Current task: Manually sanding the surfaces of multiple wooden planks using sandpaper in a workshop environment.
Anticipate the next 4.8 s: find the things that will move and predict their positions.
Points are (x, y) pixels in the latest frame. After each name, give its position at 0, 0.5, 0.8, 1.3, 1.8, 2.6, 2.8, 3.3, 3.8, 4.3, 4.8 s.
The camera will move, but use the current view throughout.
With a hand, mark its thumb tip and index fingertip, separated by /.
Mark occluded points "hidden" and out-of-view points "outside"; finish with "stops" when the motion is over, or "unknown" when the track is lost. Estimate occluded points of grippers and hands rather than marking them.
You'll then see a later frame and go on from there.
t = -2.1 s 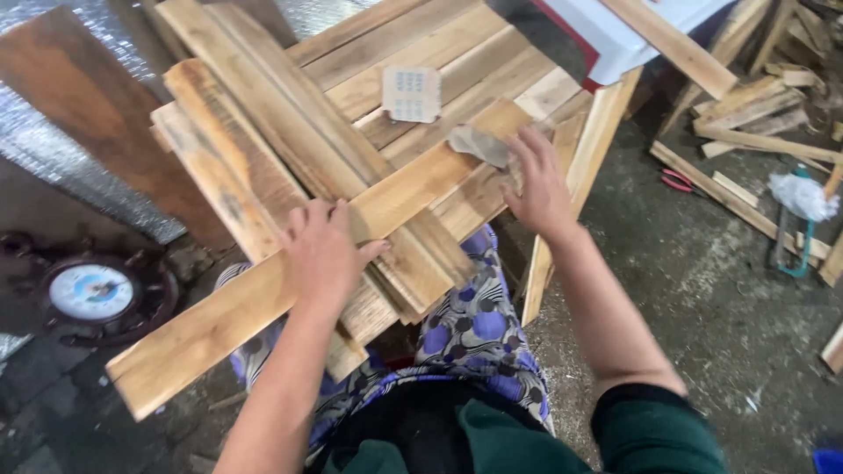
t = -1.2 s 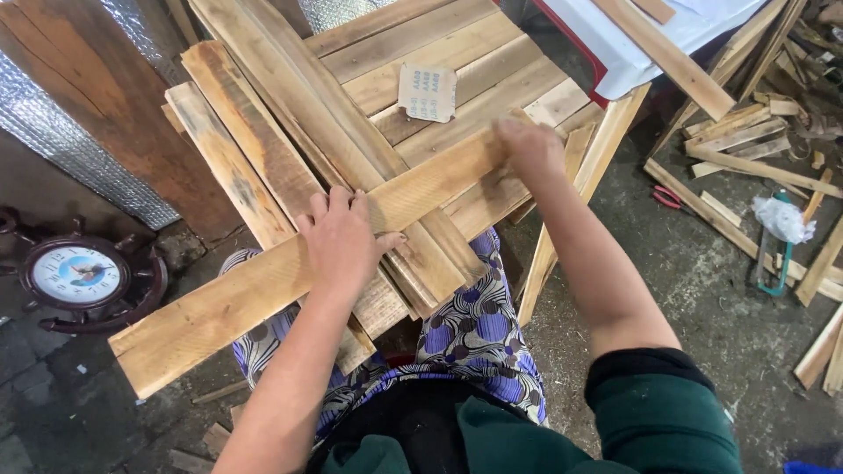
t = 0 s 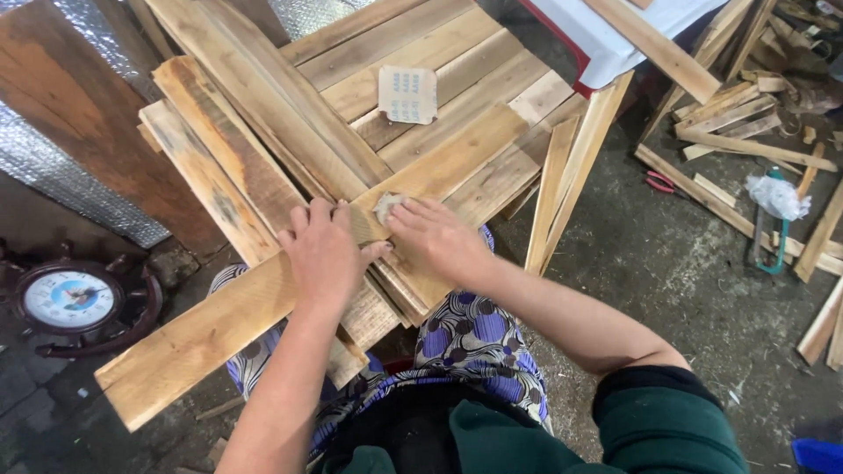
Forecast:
long light wooden plank: (327, 246) (325, 254) (337, 249) (280, 323) (288, 324) (290, 318) (289, 317) (280, 303) (297, 293) (314, 284) (314, 282)
worn gray sandpaper piece: (390, 208) (483, 143) (464, 152) (451, 160) (305, 283) (363, 269) (461, 174) (422, 189) (369, 214) (320, 237) (426, 136)
left hand: (385, 255)/(346, 211) (384, 289)/(339, 220) (255, 365)/(211, 296) (171, 469)/(130, 392) (177, 468)/(133, 393) outside/(124, 396) outside/(124, 396) (131, 452)/(125, 426) (194, 423)/(163, 391) (214, 472)/(168, 372) (203, 463)/(161, 374)
right hand: (397, 256)/(383, 221) (490, 162)/(479, 148) (467, 172)/(448, 166) (450, 168)/(442, 148) (328, 311)/(289, 298) (394, 290)/(347, 277) (466, 190)/(457, 176) (483, 230)/(425, 186) (347, 280)/(303, 287) (314, 242)/(306, 234) (418, 137)/(418, 156)

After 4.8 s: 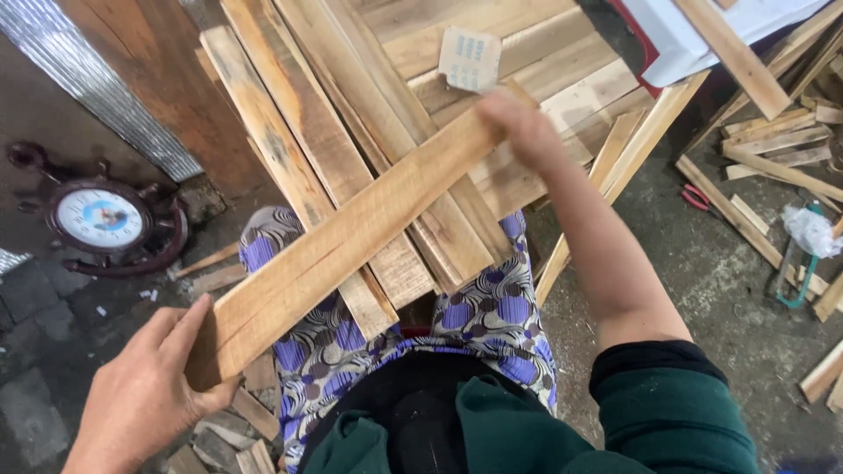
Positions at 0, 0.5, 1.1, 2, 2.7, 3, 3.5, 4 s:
long light wooden plank: (356, 232) (359, 220) (365, 216) (366, 213) (362, 216) (368, 220) (366, 222) (364, 232)
worn gray sandpaper piece: (493, 100) (370, 201) (423, 168) (390, 209) (365, 189) (473, 106) (522, 115) (436, 169)
left hand: (233, 384)/(203, 295) (226, 381)/(199, 295) (227, 373)/(199, 290) (236, 370)/(210, 292) (235, 368)/(209, 291) (242, 369)/(216, 291) (250, 372)/(220, 294) (258, 373)/(225, 295)
right hand: (485, 100)/(479, 121) (401, 236)/(342, 212) (427, 163)/(413, 157) (377, 218)/(349, 210) (351, 196)/(341, 186) (476, 108)/(472, 100) (540, 116)/(532, 46) (476, 189)/(425, 167)

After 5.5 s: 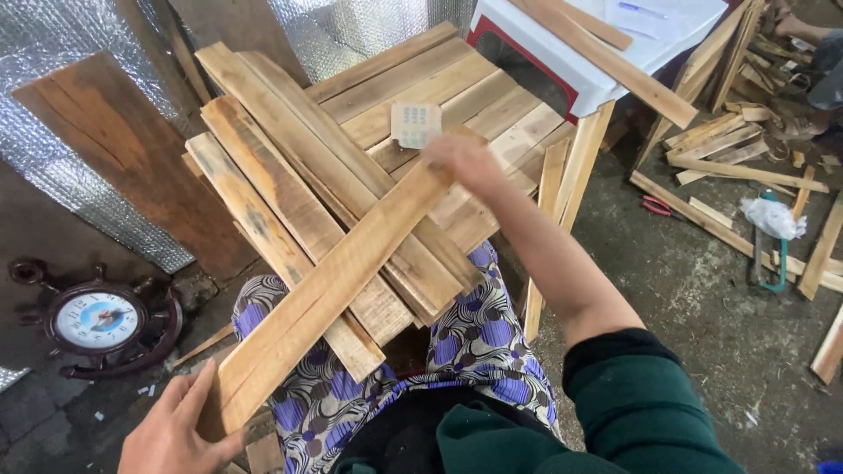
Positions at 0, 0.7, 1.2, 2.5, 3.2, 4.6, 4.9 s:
long light wooden plank: (345, 267) (348, 262) (330, 286) (347, 273) (345, 266) (397, 115) (347, 206)
worn gray sandpaper piece: (435, 155) (346, 254) (430, 179) (377, 210) (393, 233) (371, 87) (358, 203)
left hand: (244, 429)/(219, 351) (246, 435)/(219, 356) (258, 431)/(222, 367) (255, 431)/(222, 357) (241, 429)/(207, 357) (452, 267)/(369, 222) (384, 215)/(303, 174)
right hand: (435, 160)/(425, 145) (364, 268)/(340, 261) (457, 192)/(423, 182) (375, 225)/(365, 219) (397, 267)/(362, 261) (424, 220)/(425, 170) (455, 253)/(423, 229)

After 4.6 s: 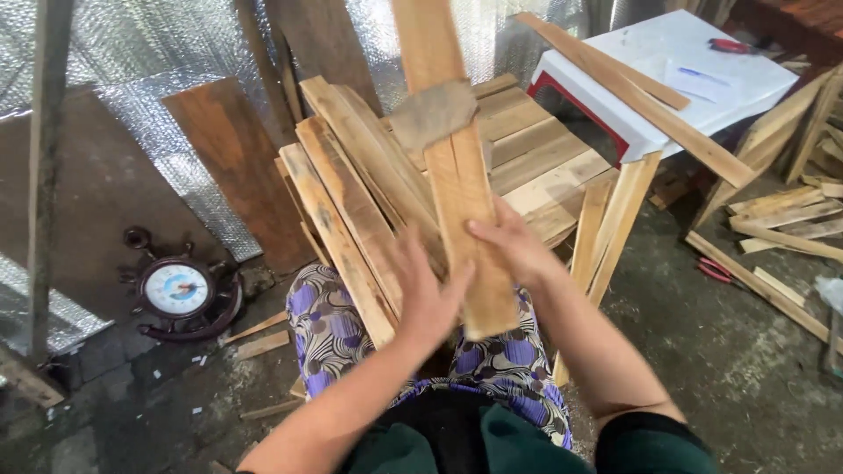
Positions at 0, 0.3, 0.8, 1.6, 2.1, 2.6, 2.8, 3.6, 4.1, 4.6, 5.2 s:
long light wooden plank: (450, 138) (400, 206) (389, 241) (367, 250) (364, 247) (362, 244) (355, 245) (360, 243) (359, 241) (356, 244) (363, 246)
worn gray sandpaper piece: (433, 115) (408, 202) (410, 245) (235, 235) (223, 227) (370, 239) (263, 213) (325, 224) (373, 244) (233, 218) (198, 219)
left hand: (478, 263)/(415, 219) (428, 217)/(371, 172) (396, 267)/(417, 235) (230, 247)/(227, 225) (215, 241)/(223, 220) (377, 259)/(383, 244) (273, 238)/(280, 226) (324, 242)/(331, 229) (375, 285)/(390, 249) (230, 234)/(231, 210) (201, 244)/(197, 217)
right hand: (461, 224)/(469, 187) (484, 257)/(460, 236) (485, 280)/(467, 261) (480, 288)/(462, 240) (486, 290)/(468, 243) (485, 292)/(466, 245) (482, 292)/(469, 246) (487, 291)/(471, 246) (484, 290)/(471, 244) (478, 291)/(466, 245) (475, 290)/(463, 244)

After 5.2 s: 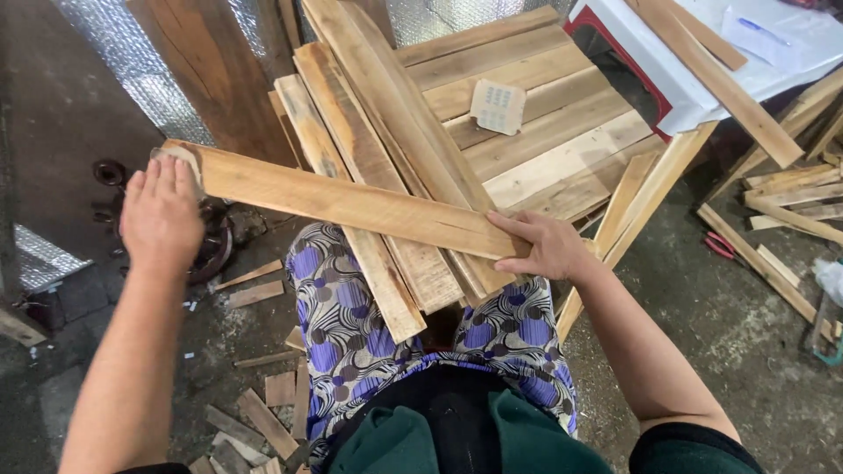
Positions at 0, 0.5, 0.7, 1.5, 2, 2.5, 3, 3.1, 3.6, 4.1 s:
long light wooden plank: (375, 209) (367, 204) (378, 209) (414, 221) (410, 218) (426, 218) (416, 218) (421, 221) (417, 218) (413, 216)
worn gray sandpaper piece: (180, 165) (307, 190) (163, 183) (297, 195) (372, 201) (232, 194) (281, 192) (204, 198) (349, 209) (293, 195)
left hand: (185, 195)/(179, 162) (308, 220)/(326, 201) (164, 197)/(160, 172) (335, 249)/(358, 217) (383, 249)/(392, 214) (257, 220)/(251, 190) (285, 223)/(293, 199) (210, 215)/(212, 189) (369, 240)/(372, 211) (295, 216)/(280, 189)
right hand: (499, 268)/(488, 216) (501, 269)/(493, 214) (507, 251)/(500, 210) (505, 263)/(503, 191) (510, 251)/(493, 201) (518, 242)/(497, 206) (517, 237)/(494, 206) (519, 237)/(495, 206) (517, 234)/(493, 204) (520, 230)/(495, 206)

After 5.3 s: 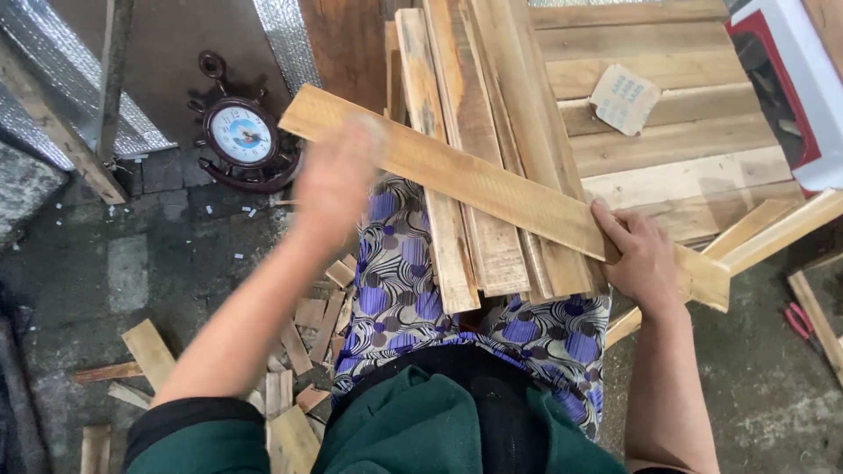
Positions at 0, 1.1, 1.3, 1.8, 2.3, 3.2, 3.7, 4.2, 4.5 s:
long light wooden plank: (507, 195) (496, 189) (504, 195) (485, 188) (491, 189) (511, 198) (498, 174) (558, 147) (697, 155)
worn gray sandpaper piece: (367, 130) (319, 115) (311, 112) (519, 186) (433, 136) hidden hidden (388, 293) (380, 289)
left hand: (363, 162)/(376, 135) (208, 147)/(208, 100) (290, 152)/(301, 97) (514, 215)/(528, 193) (428, 141)/(429, 114) (278, 170)/(288, 151) (321, 274)/(341, 239) (355, 318)/(386, 282) (366, 310)/(373, 275)
right hand: (599, 255)/(594, 210) (610, 247)/(594, 209) (601, 249)/(597, 208) (590, 253)/(588, 213) (595, 253)/(587, 211) (654, 206)/(658, 159) (463, 323)/(444, 309) (457, 301)/(449, 267) (697, 293)/(728, 215)

